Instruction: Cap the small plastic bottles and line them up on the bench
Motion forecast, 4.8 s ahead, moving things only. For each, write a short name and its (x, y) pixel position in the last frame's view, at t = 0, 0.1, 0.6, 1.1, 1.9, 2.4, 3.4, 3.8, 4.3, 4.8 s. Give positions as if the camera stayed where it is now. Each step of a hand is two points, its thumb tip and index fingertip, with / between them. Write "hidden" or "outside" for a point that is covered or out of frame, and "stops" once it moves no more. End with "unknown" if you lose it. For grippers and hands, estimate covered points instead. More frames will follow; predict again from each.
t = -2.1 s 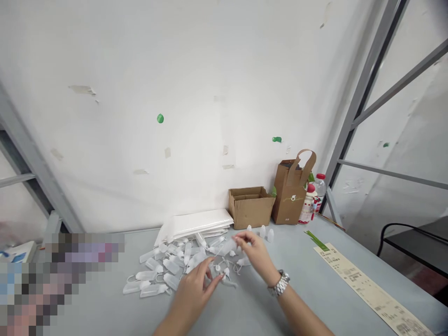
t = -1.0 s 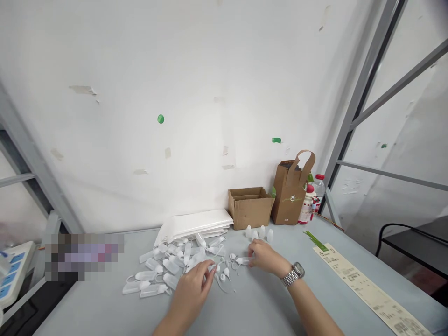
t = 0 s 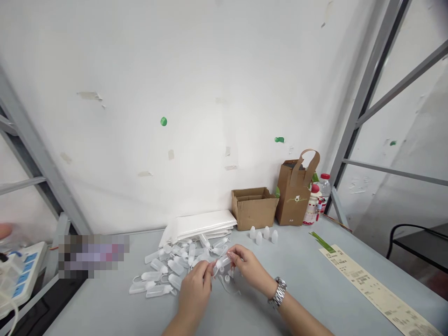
small translucent plastic bottle: (223, 262) (221, 262) (222, 258) (221, 267) (222, 266) (221, 264) (226, 261) (228, 260) (274, 238) (272, 240)
left hand: (211, 264)/(211, 279) (210, 263)/(211, 278) (211, 262)/(215, 262) (218, 263)/(217, 279) (214, 261)/(214, 279) (212, 258)/(212, 275) (216, 266)/(209, 265) (215, 269)/(216, 284) (218, 271)/(219, 278) (208, 262)/(209, 260)
right hand: (228, 251)/(228, 260) (227, 250)/(227, 259) (230, 248)/(229, 254) (226, 257)/(224, 260) (224, 265)/(222, 265) (225, 270)/(220, 260) (233, 261)/(226, 254) (233, 259)/(229, 257) (272, 234)/(274, 236) unknown

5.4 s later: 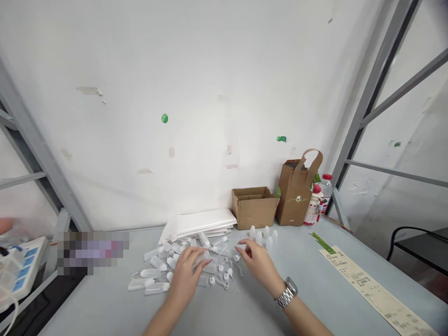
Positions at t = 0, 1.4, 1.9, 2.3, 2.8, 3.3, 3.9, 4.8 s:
small translucent plastic bottle: (199, 259) (209, 255) (215, 261) (217, 260) (216, 260) (216, 259) (217, 255) (225, 257)
left hand: (207, 257)/(208, 252) (203, 250)/(202, 247) (215, 263)/(214, 258) (211, 262)/(213, 259) (212, 263)/(213, 262) (207, 255)/(208, 274) (207, 255)/(206, 272) (204, 253)/(206, 255)
right hand: (240, 247)/(238, 245) (231, 248)/(225, 253) (226, 254)/(226, 266) (228, 251)/(228, 268) (226, 254)/(226, 264) (229, 252)/(228, 256) (231, 250)/(225, 252) (232, 248)/(229, 257)

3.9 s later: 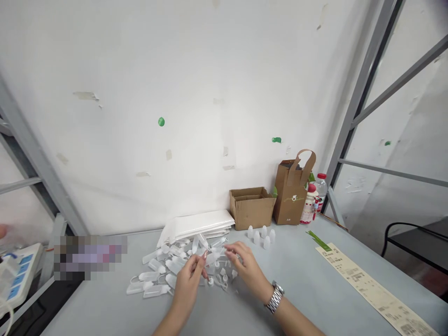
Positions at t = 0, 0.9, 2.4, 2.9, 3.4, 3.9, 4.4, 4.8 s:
small translucent plastic bottle: (216, 256) (223, 258) (276, 245) stops
small translucent plastic bottle: hidden hidden (206, 270) (208, 268) (206, 275) (200, 284) stops
left hand: (206, 256)/(204, 273) (203, 253)/(204, 256) (201, 270)/(203, 268) (206, 261)/(209, 264) (202, 258)/(202, 255) (192, 248)/(189, 245) stops
right hand: (229, 251)/(223, 252) (230, 248)/(228, 257) (271, 241)/(269, 234) (215, 266)/(211, 264) (213, 303)/(210, 287) (218, 297)/(210, 295) (236, 244)/(232, 248) (236, 243)/(234, 242)

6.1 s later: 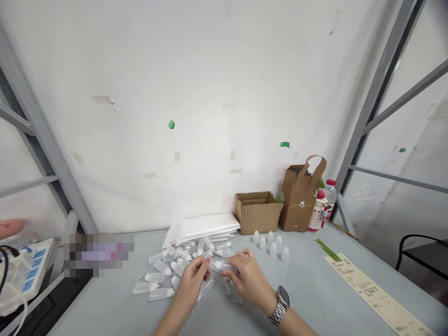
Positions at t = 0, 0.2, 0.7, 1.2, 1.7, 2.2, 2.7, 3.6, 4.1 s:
small translucent plastic bottle: (220, 266) (219, 268) (222, 263) (222, 272) (222, 268) (220, 271) (223, 267) (230, 261) (242, 254)
left hand: (212, 256)/(207, 275) (206, 255)/(203, 272) (219, 263)/(221, 256) (216, 260)/(220, 263) (217, 262)/(219, 263) (213, 261)/(214, 268) (212, 261)/(215, 266) (224, 269)/(226, 268) (222, 273)/(224, 282)
right hand: (223, 270)/(224, 270) (224, 272)/(224, 272) (224, 269)/(222, 274) (217, 276)/(220, 286) (228, 257)/(225, 283) (223, 265)/(218, 276) (224, 268)/(221, 265) (236, 263)/(228, 256) (251, 250)/(244, 253)

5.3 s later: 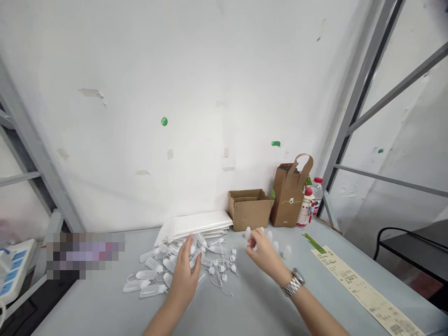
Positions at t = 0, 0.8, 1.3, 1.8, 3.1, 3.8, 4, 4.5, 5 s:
small translucent plastic bottle: hidden hidden hidden (217, 244) (228, 240) (234, 236) (232, 238) (219, 252) (220, 252)
left hand: (199, 253)/(193, 234) (203, 253)/(202, 246) (209, 259)/(211, 253) (200, 254)/(203, 249) (203, 254)/(205, 252) (203, 255)/(206, 253) (204, 255)/(206, 253) (209, 258)/(211, 266) (210, 258)/(211, 272)
right hand: (253, 246)/(252, 246) (211, 252)/(209, 250) (221, 248)/(225, 254) (217, 248)/(217, 248) (228, 241)/(226, 238) (231, 234)/(229, 231) (230, 236)/(228, 232) (225, 240)/(224, 246) (226, 238)/(229, 249)

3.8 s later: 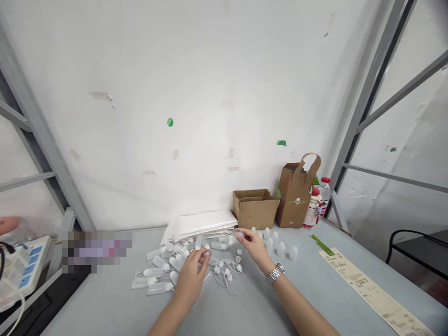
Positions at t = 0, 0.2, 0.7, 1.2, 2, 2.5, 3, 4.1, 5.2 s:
small translucent plastic bottle: (239, 236) (237, 238) (225, 252) (226, 252) (221, 261) (222, 258) (227, 255) (235, 243) (303, 271)
left hand: (209, 254)/(211, 253) (209, 254)/(211, 252) (214, 257)/(216, 265) (215, 257)/(216, 272) (218, 266)/(218, 274) (216, 253)/(214, 273) (221, 248)/(217, 272) (222, 250)/(218, 245) (222, 265)/(226, 260)
right hand: (236, 234)/(234, 231) (236, 236)/(233, 232) (230, 240)/(229, 246) (232, 238)/(235, 249) (225, 247)/(230, 260) (226, 248)/(225, 256) (229, 255)/(227, 252) (237, 242)/(234, 243) (290, 264)/(290, 260)

